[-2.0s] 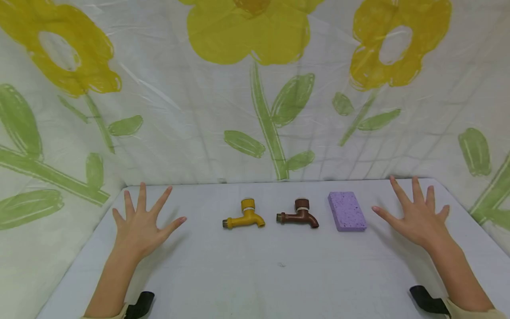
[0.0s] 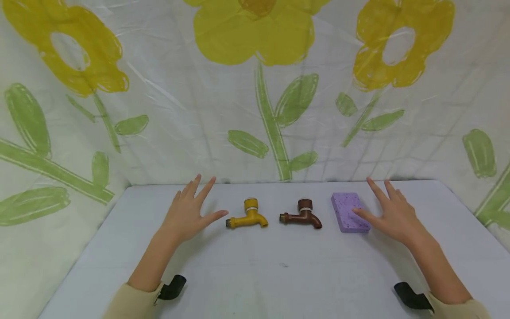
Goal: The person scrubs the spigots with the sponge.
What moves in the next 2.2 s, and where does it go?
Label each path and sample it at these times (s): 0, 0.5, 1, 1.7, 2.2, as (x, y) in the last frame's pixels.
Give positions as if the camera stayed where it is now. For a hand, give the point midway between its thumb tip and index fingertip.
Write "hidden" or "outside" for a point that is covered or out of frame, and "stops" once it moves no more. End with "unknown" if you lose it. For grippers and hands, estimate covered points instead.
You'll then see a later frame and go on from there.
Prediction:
left hand: (215, 195) (238, 197) (258, 202) (286, 205) (293, 211)
right hand: (359, 194) (352, 194) (346, 194) (342, 196) (341, 201)

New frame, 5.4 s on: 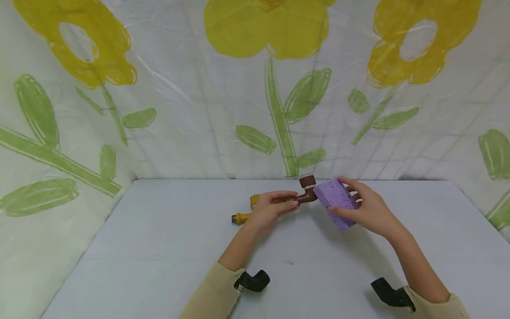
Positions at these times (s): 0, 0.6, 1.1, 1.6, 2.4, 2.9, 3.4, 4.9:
brown spigot: (308, 195) (309, 194) (310, 194) (317, 196) (315, 199) (316, 197) (313, 193) (312, 176)
purple sponge: (336, 203) (336, 201) (337, 198) (338, 192) (336, 195) (338, 194) (337, 197) (323, 204)
left hand: (293, 199) (295, 199) (296, 199) (303, 202) (304, 202) (302, 199) (300, 196) (299, 195)
right hand: (332, 194) (329, 193) (331, 191) (334, 185) (332, 187) (334, 188) (333, 190) (317, 198)

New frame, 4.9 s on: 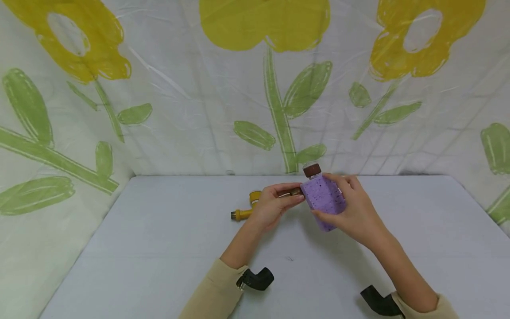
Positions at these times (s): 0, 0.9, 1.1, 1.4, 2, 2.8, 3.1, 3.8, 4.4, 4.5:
brown spigot: (312, 172) (312, 173) (311, 173) (309, 175) (301, 183) (298, 185) (298, 186) (297, 189) stops
purple sponge: (323, 200) (323, 201) (323, 201) (321, 204) (319, 214) (319, 212) (320, 212) stops
left hand: (298, 192) (297, 191) (297, 191) (294, 188) (291, 179) stops
right hand: (317, 194) (317, 195) (317, 195) (314, 198) (311, 208) (309, 208) (310, 207) stops

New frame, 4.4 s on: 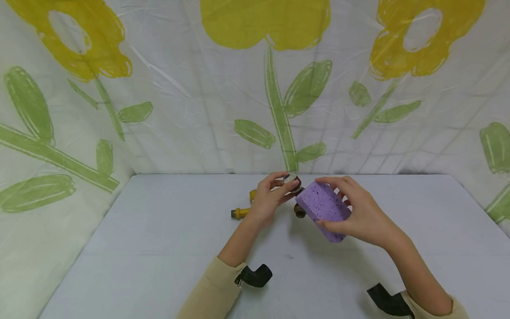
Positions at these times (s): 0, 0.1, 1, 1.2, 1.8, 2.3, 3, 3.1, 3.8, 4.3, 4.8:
brown spigot: (297, 188) (297, 189) (299, 196) (305, 194) (307, 193) (306, 195) (306, 196) (306, 196) (304, 194) stops
purple sponge: (324, 209) (322, 211) (333, 202) (344, 194) (342, 188) (342, 189) (342, 191) (344, 190) (342, 190) (338, 191) (330, 195)
right hand: (313, 203) (313, 203) (325, 193) (337, 186) (340, 176) (338, 178) (338, 181) (338, 181) (335, 183) (329, 186) (320, 192)

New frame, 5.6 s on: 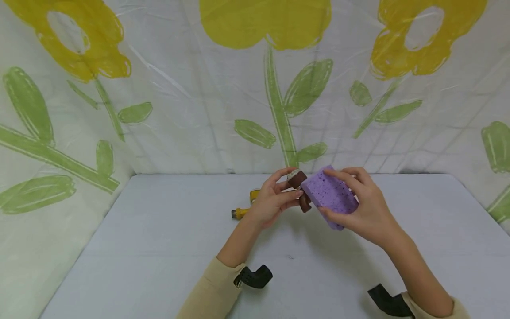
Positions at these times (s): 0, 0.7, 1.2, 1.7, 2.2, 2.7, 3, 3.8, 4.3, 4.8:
brown spigot: (303, 197) (303, 198) (303, 195) (304, 197) (309, 204) (304, 197) (303, 190) (307, 191) (301, 181) (299, 183)
left hand: (296, 181) (296, 180) (294, 170) (295, 171) (302, 178) (295, 173) (294, 172) (291, 176) (295, 176) (298, 179)

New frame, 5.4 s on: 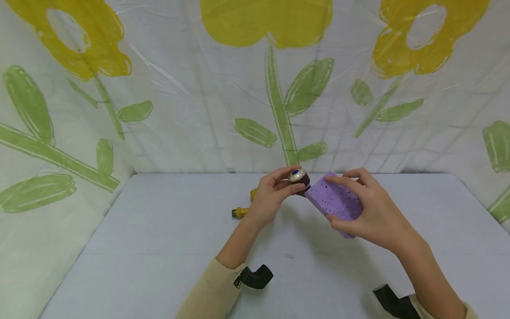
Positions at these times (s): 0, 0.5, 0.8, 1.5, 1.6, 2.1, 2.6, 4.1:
brown spigot: (300, 182) (302, 188) (305, 189) (312, 189) (312, 189) (313, 189) (311, 185) (306, 180)
purple sponge: (335, 203) (338, 194) (337, 190) (337, 186) (339, 184) (337, 184) (332, 189) (320, 198)
left hand: (299, 178) (296, 176) (295, 174) (301, 177) (301, 177) (301, 177) (299, 173) (293, 169)
right hand: (325, 199) (330, 190) (333, 181) (340, 174) (341, 173) (341, 174) (334, 180) (321, 191)

